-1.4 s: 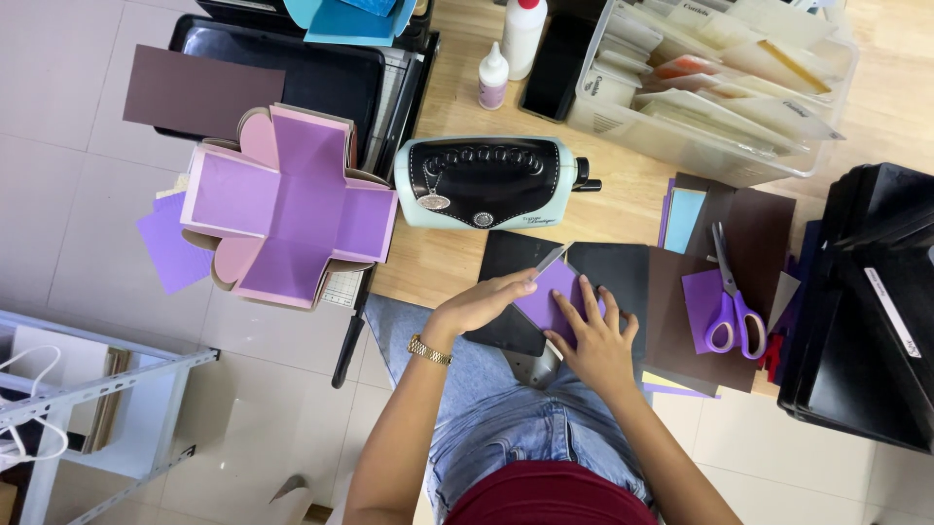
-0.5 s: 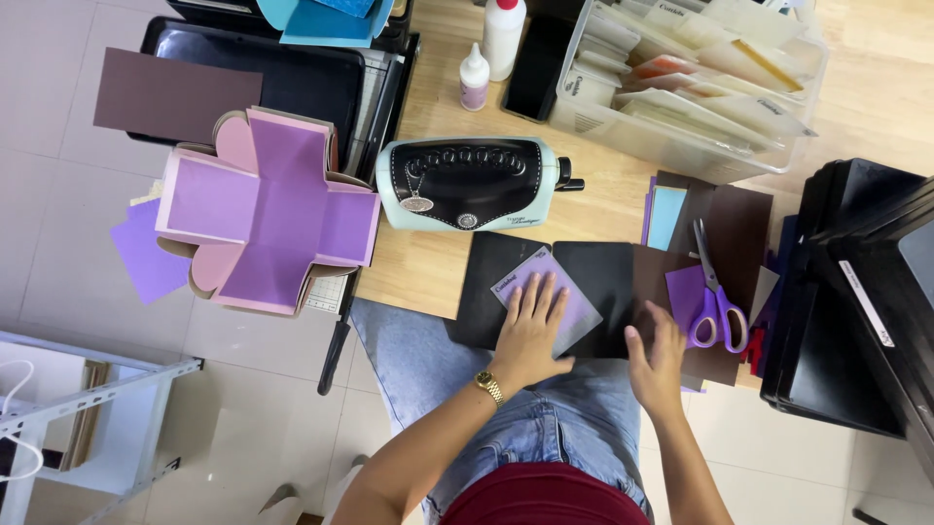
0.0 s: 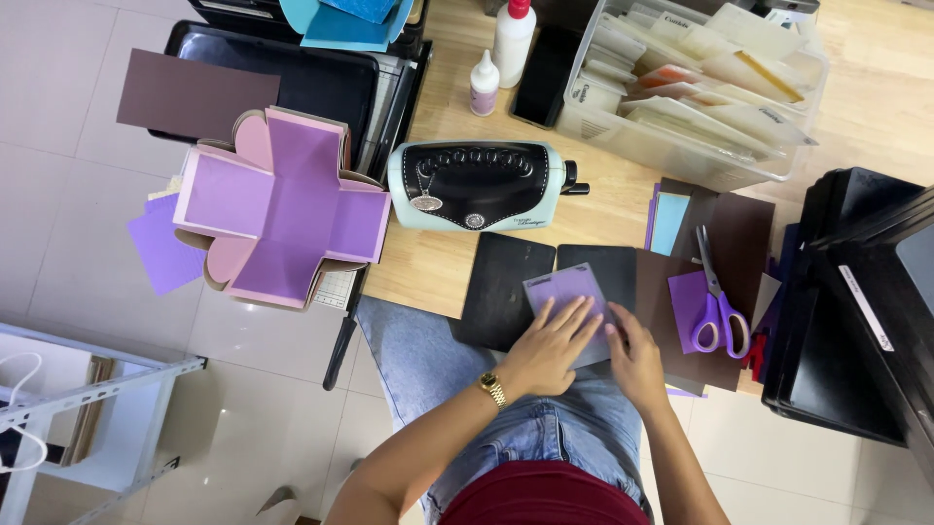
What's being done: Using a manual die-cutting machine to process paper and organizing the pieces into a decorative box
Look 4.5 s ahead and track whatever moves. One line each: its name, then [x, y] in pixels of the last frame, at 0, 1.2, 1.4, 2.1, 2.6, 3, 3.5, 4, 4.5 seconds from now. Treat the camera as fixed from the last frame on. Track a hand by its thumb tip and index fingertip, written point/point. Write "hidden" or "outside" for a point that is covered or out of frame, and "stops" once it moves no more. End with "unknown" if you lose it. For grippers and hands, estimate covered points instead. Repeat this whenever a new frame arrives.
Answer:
black cutting plate: [504, 292] [536, 311] [592, 318] [594, 303] [555, 297] [549, 300] [494, 303] [480, 276] [475, 262]
black cutting plate: [603, 289] [605, 301] [602, 303] [591, 304] [555, 300] [548, 302] [492, 306] [477, 279] [471, 265]
translucent embossing folder: [569, 314] [598, 307] hidden hidden hidden hidden hidden hidden hidden
purple paper square: [569, 309] [598, 302] hidden hidden hidden hidden hidden hidden hidden
left hand: [568, 373]/[601, 317] [527, 357]/[556, 322] [582, 356]/[614, 334] [586, 347]/[577, 295] [549, 307]/[514, 282] [535, 304]/[507, 291] [499, 323]/[453, 294] [473, 286]/[436, 252] [470, 261]/[439, 225]
right hand: [608, 331]/[609, 304] [619, 324]/[627, 297] [618, 322]/[623, 298] [611, 300]/[635, 286] [566, 309]/[581, 291] [549, 304]/[574, 297] [502, 317]/[518, 285] [514, 252]/[536, 234] [505, 168]/[504, 143]

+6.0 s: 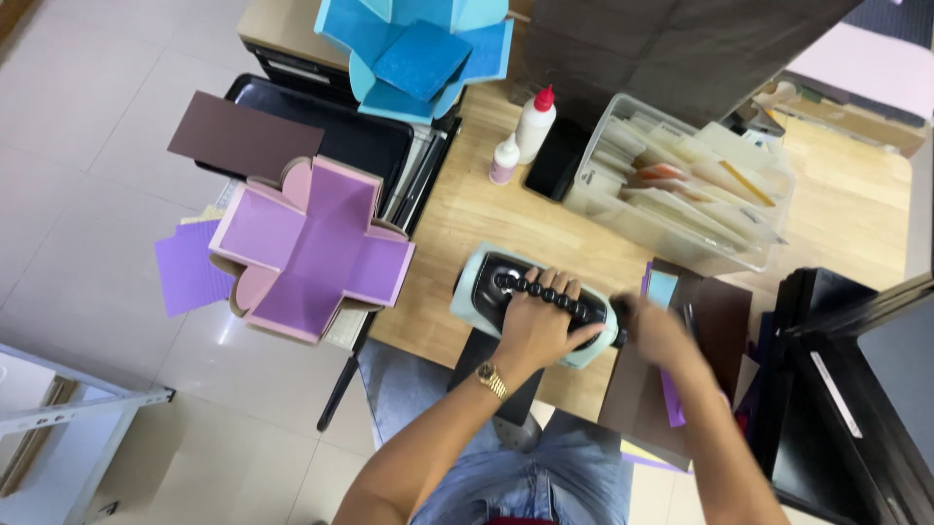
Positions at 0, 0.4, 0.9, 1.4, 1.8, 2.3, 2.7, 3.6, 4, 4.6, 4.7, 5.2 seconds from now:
black cutting plate: [493, 376] [493, 376] [493, 376] [493, 376] [493, 376] [493, 376] [493, 376] [494, 364] [484, 355] [486, 350] [488, 353] [497, 343]
right hand: [625, 334]/[617, 303] [649, 320]/[646, 299] [649, 331]/[655, 316] [648, 336]/[661, 329] [618, 395]/[645, 406] [609, 402]/[627, 404] [615, 319]/[620, 327] [663, 310]/[665, 302] [644, 380]/[654, 377] [659, 360]/[661, 349] [662, 311]/[657, 294] [655, 372]/[658, 362]

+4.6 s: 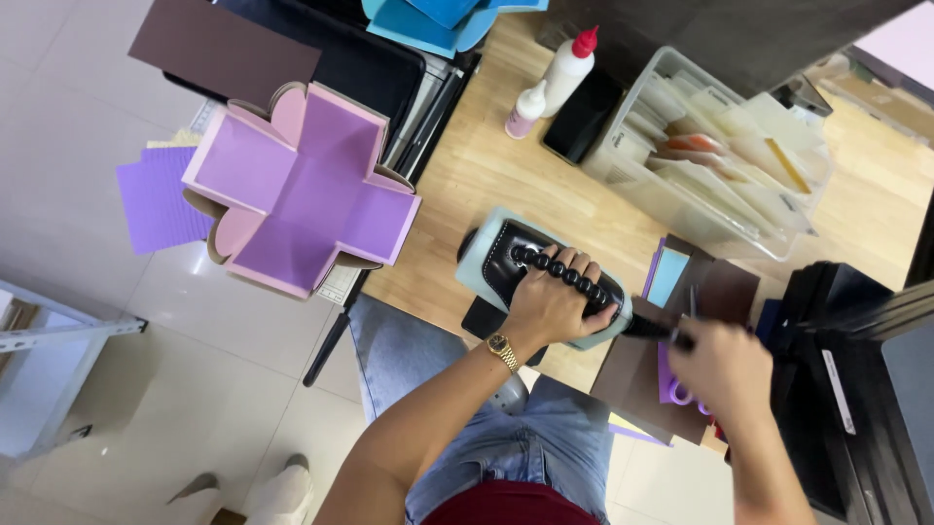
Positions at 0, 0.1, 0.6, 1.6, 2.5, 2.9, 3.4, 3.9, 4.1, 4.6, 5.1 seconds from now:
mint and black die-cutting machine: [543, 277] [544, 281] [548, 276] [553, 283] [551, 288] [551, 286] [556, 291] stops
black cutting plate: [499, 327] [497, 328] [512, 321] [575, 239] [575, 238] [580, 235] [594, 239] [599, 242] [587, 237] [594, 236] [606, 234]
left hand: [616, 306]/[585, 280] [616, 304]/[586, 277] [619, 300]/[596, 268] [624, 306]/[604, 269] [627, 313]/[607, 276] [627, 315]/[608, 278] stops
right hand: [670, 346]/[672, 333] [679, 295]/[675, 276] [664, 358]/[667, 347] [613, 380]/[626, 391] [612, 346]/[617, 348] [654, 302]/[650, 298] [660, 298]/[663, 304] [677, 303]/[679, 301] [621, 340]/[618, 347] [646, 292]/[641, 296] [680, 290]/[678, 293]

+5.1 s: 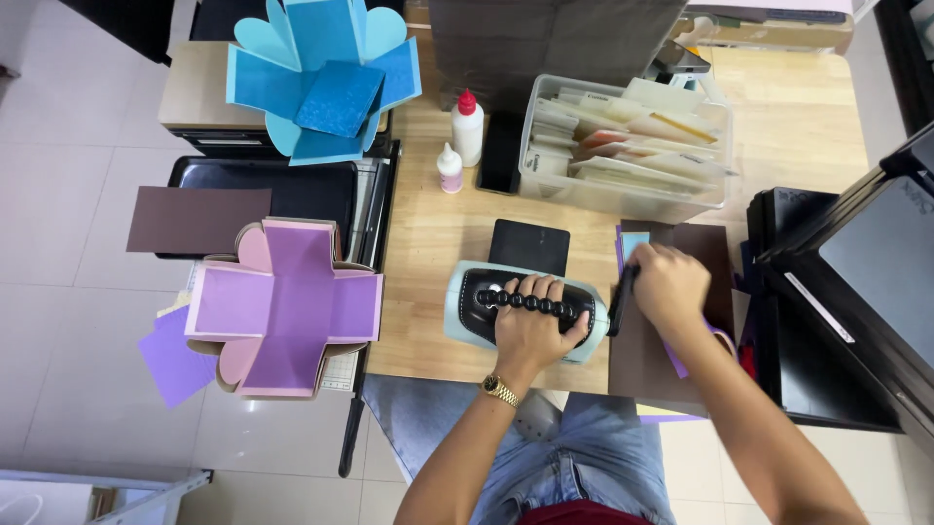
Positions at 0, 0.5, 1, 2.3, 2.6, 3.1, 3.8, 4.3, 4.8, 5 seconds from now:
mint and black die-cutting machine: [525, 311] [531, 307] [525, 310] [525, 312] [529, 310] [521, 341] [498, 271] [490, 265] stops
black cutting plate: [530, 248] [531, 242] [520, 245] [515, 244] [521, 242] [527, 258] [697, 288] [583, 375] [576, 375] [573, 367]
black cutting plate: hidden hidden hidden hidden hidden hidden [733, 298] [583, 384] [586, 384] [577, 374]
left hand: [587, 312]/[560, 286] [590, 315]/[561, 293] [583, 312]/[554, 291] [579, 314]/[548, 298] [581, 315]/[551, 297] [578, 371]/[551, 328] [554, 260]/[522, 250] [616, 425]/[574, 346] [581, 415]/[546, 350] [605, 434]/[554, 351]
right hand: [636, 267]/[635, 271] [655, 311]/[651, 296] [650, 317]/[653, 311] [632, 390]/[635, 372] [609, 344]/[599, 330] [563, 287]/[558, 282] [730, 313]/[731, 291] [600, 375]/[596, 366] [613, 368]/[606, 353] [606, 371]/[596, 354]

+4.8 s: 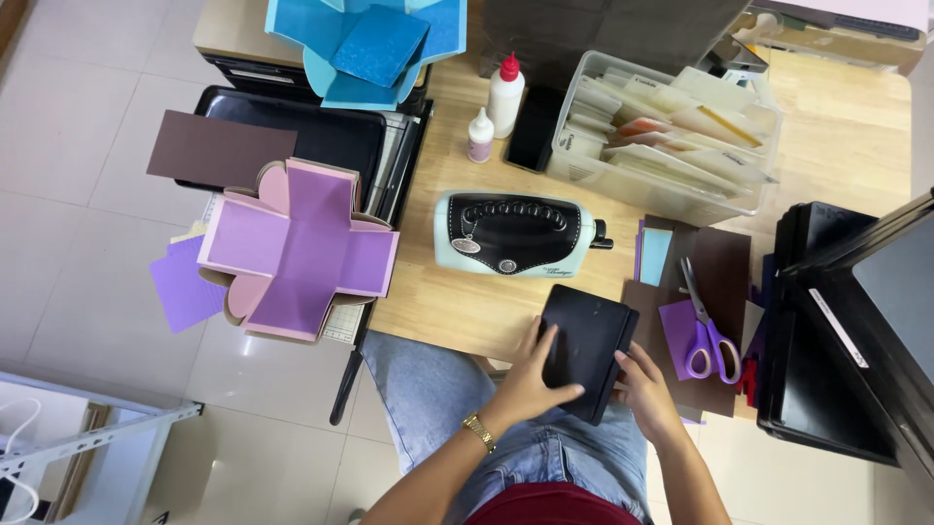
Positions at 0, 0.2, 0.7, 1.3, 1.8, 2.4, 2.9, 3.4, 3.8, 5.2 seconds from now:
black cutting plate: [584, 351] [582, 343] [542, 343] [554, 340] [575, 337] [590, 318] stops
translucent embossing folder: hidden hidden [575, 354] [592, 352] [687, 346] [573, 360] [558, 366] [549, 357] [551, 356] [732, 342]
purple paper square: hidden hidden [577, 350] [594, 347] [692, 339] [577, 349] [562, 356] [552, 347] [549, 344] [161, 287]
left hand: [581, 392]/[555, 326] [602, 413]/[562, 328] [544, 381]/[545, 317] [560, 377]/[559, 319] [599, 389]/[577, 327] [521, 302]/[583, 286] [510, 302]/[552, 291] [493, 303]/[540, 277] [491, 302]/[541, 277] [147, 271]/[129, 276]
right hand: [619, 353]/[613, 339] [611, 355]/[604, 337] [591, 358]/[627, 326] [611, 355]/[627, 340] [715, 353]/[740, 346] [588, 422]/[619, 324] [576, 438]/[590, 341] [577, 428]/[595, 334] [594, 418]/[615, 329] [777, 346]/[769, 334]

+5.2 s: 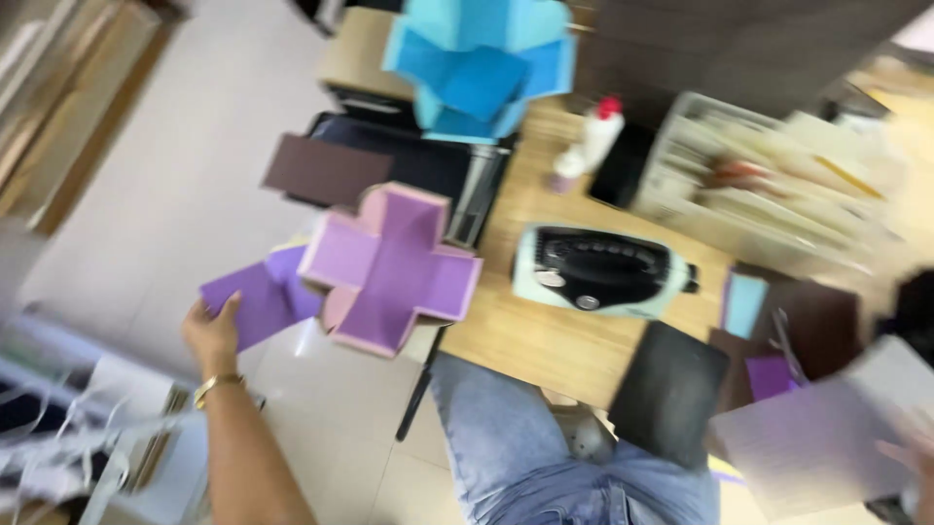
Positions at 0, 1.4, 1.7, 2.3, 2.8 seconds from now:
black cutting plate: [668, 394] [668, 394] [668, 394] [670, 413] [669, 457]
translucent embossing folder: [825, 435] [822, 169] stops
purple paper square: [248, 305] [298, 295] stops
left hand: [241, 290]/[224, 292] [258, 318]/[231, 296] [500, 460]/[505, 442] [502, 477]/[489, 466] [636, 286]/[634, 256]
right hand: [880, 447]/[869, 432] [836, 213]/[826, 198] [841, 210]/[834, 204] [661, 388]/[681, 356] [634, 425]/[656, 399]

